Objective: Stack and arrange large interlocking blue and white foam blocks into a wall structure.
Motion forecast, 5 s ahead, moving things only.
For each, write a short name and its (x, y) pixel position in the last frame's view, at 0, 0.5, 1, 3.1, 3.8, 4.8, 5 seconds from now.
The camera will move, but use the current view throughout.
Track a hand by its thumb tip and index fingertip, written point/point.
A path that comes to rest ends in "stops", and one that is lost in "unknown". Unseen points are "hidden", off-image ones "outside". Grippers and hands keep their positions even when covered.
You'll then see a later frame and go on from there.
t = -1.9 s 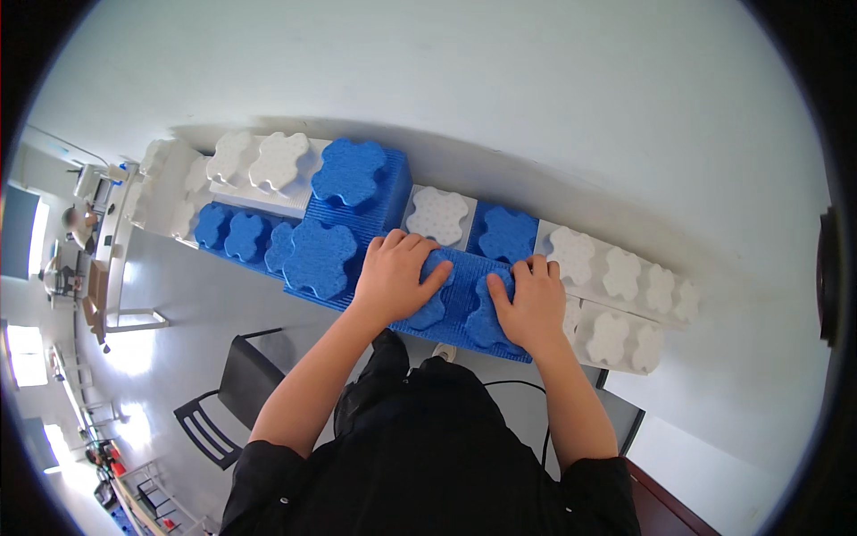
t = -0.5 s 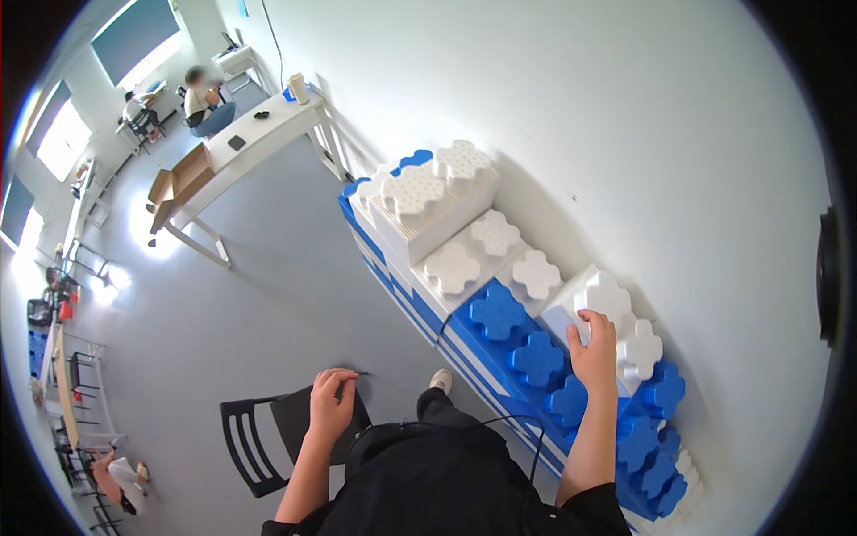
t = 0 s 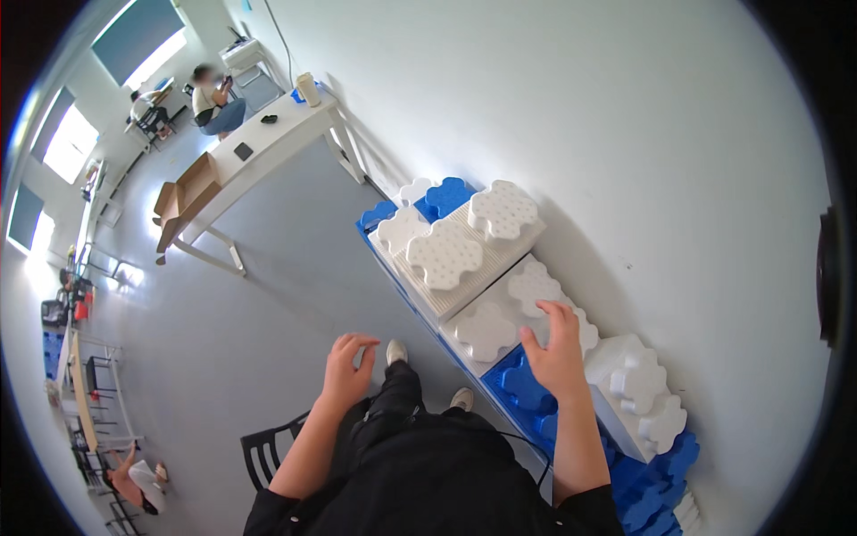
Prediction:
white two-stud foam block with dotted studs: (471, 248) (479, 247) (472, 245) (476, 245) (477, 266) (471, 243) (473, 247)
left hand: (370, 349)/(375, 344) (444, 233)/(455, 215) (450, 254)/(465, 232) stops
right hand: (525, 332)/(540, 304) (435, 304)/(459, 234) (443, 302)/(456, 248) (443, 306)/(463, 247) (500, 263)/(526, 203) (437, 312)/(464, 244) (440, 310)/(458, 244)

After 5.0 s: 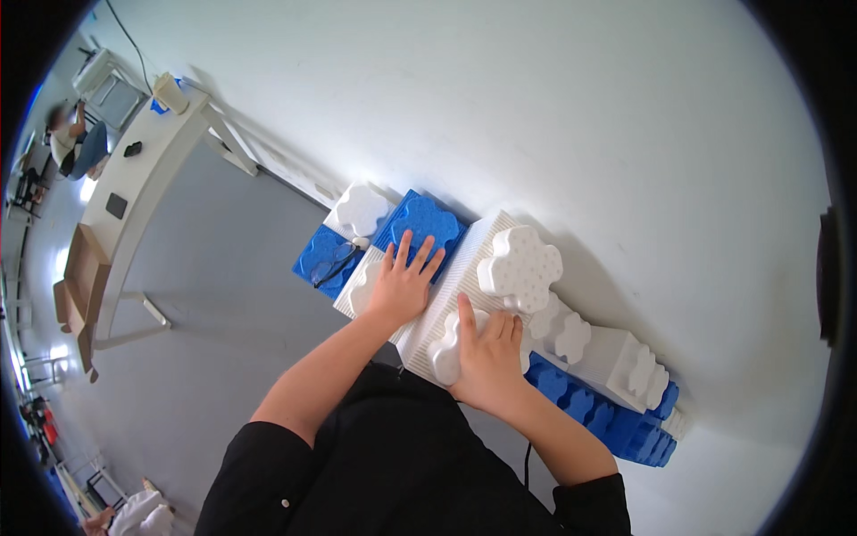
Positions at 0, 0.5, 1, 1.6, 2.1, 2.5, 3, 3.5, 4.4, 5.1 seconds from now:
white two-stud foam block with dotted studs: (479, 300) (485, 296) (575, 364) (568, 493) (564, 530) outside (634, 521) (694, 425) (668, 396) (663, 400)
left hand: (422, 282)/(442, 251) (427, 282)/(442, 253) (424, 281)/(441, 250) (486, 349)/(503, 316) (533, 376)/(549, 340) (528, 389)/(539, 362) (629, 446)/(642, 435) (629, 451)/(644, 432) (667, 400)/(675, 377) (673, 392)/(673, 375)
right hand: (457, 373)/(463, 302) (468, 368)/(479, 301) (606, 476)/(657, 352) (580, 534)/(619, 503) outside outside outside (701, 430)/(715, 430) (679, 398)/(687, 387) (676, 407)/(673, 392)

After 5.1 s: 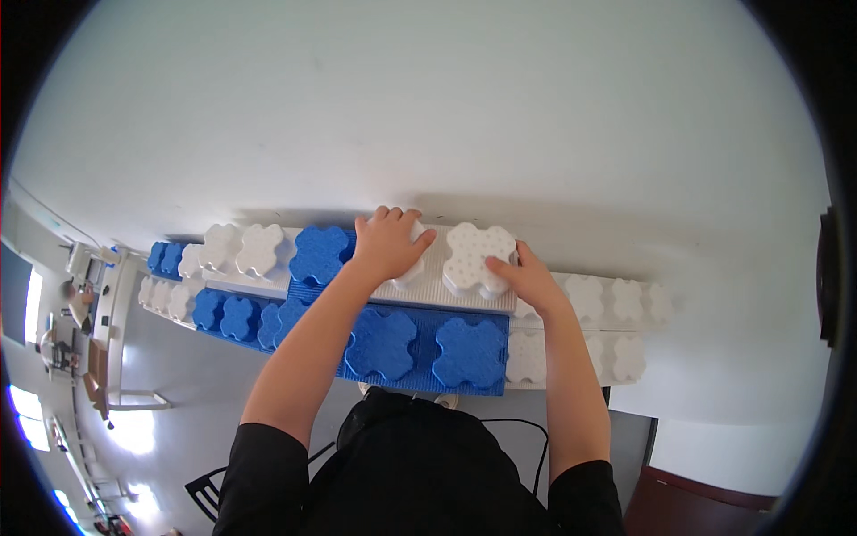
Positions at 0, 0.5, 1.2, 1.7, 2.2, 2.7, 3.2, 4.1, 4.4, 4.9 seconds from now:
left hand: (430, 237)/(414, 217) (428, 238)/(411, 220) (429, 242)/(414, 227) (420, 244)/(413, 222) (349, 414)/(344, 402) (360, 418)/(359, 410) (363, 418)/(354, 407) (422, 246)/(413, 232) (417, 247)/(412, 234) (407, 241)/(406, 235)
right hand: (488, 256)/(502, 242) (458, 249)/(479, 225) (457, 256)/(483, 233) (450, 256)/(475, 237) (461, 251)/(485, 236) (464, 251)/(488, 234) (463, 249)/(487, 234) (458, 265)/(483, 246) (457, 268)/(483, 247) (450, 240)/(465, 225)

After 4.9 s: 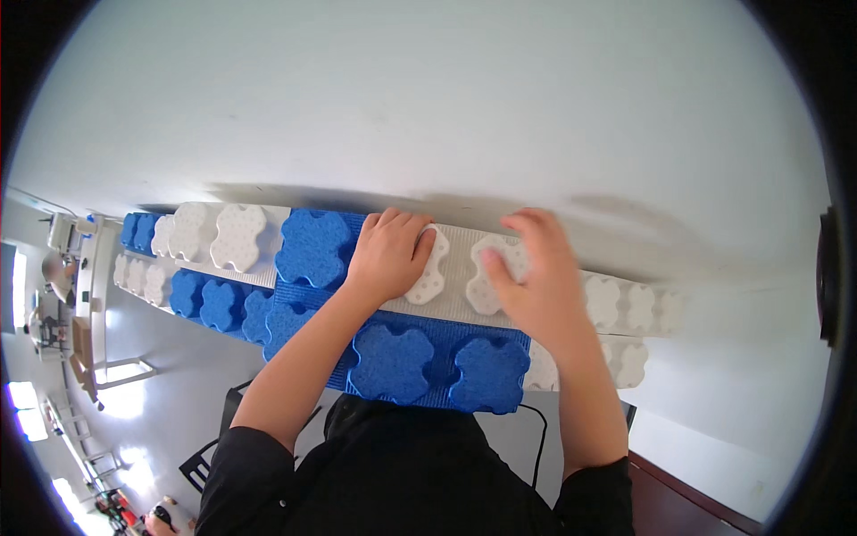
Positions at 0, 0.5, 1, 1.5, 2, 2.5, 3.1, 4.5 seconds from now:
left hand: (429, 234)/(426, 224) (433, 229)/(436, 219) (354, 250)/(350, 209) (352, 249)/(347, 211) (355, 256)/(351, 216) (366, 256)/(358, 216) (360, 260)/(351, 220) (334, 318)/(328, 278)
right hand: (492, 256)/(510, 236) (470, 256)/(490, 280) (371, 235)/(390, 256) (409, 204)/(417, 233) (400, 257)/(417, 213) (429, 294)/(406, 216) (514, 337)/(540, 267) (457, 420)/(450, 333)

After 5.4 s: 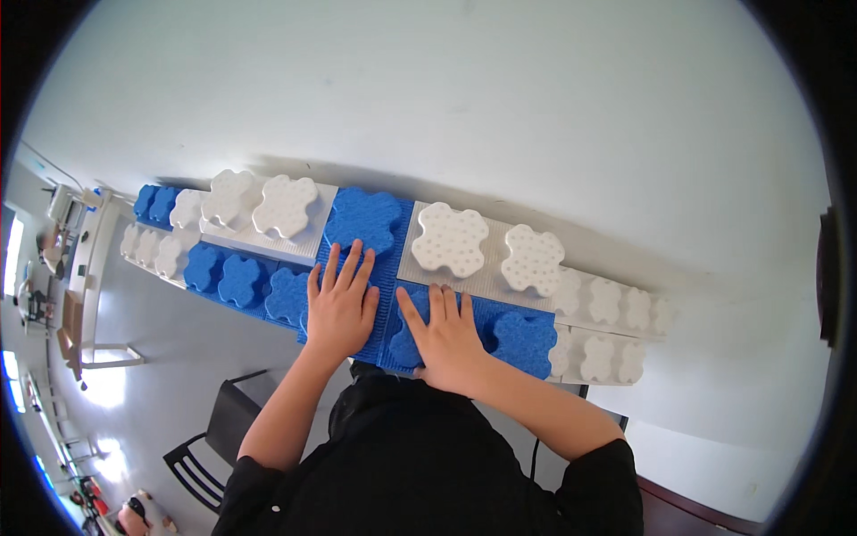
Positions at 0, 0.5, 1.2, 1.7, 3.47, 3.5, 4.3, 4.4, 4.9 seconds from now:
blue two-stud foam block: (471, 335) (470, 337) (468, 341) (511, 363) (612, 332) (612, 332) (615, 330) (610, 331) (606, 328)
right hand: (418, 364)/(405, 292) (449, 379)/(428, 301) (470, 392)/(466, 309) (507, 408)/(510, 304) (626, 285)/(666, 274) (626, 285)/(666, 273) (630, 281)/(672, 272) (628, 283)/(669, 274) (617, 278)/(659, 266)

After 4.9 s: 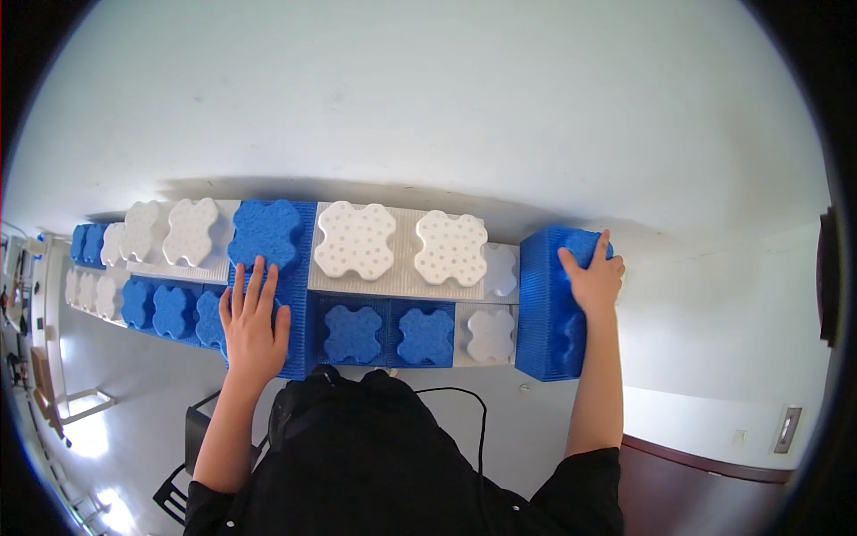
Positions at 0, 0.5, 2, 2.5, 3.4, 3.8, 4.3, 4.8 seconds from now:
blue two-stud foam block: (557, 303) (564, 300) (624, 369) (635, 393) (604, 316) (600, 306) (601, 304) (603, 300)
left hand: (278, 310)/(270, 267) (284, 309)/(274, 266) (286, 305)/(278, 273) (272, 292)/(272, 278) (538, 331)/(533, 295) (540, 333)/(534, 298) unknown
right hand: (561, 251)/(609, 234) (580, 248)/(618, 235) (667, 357)/(690, 358) (641, 406)/(693, 369) (610, 272)/(625, 248) (606, 261)/(622, 241) (606, 260)/(619, 240) (624, 276)/(646, 250)

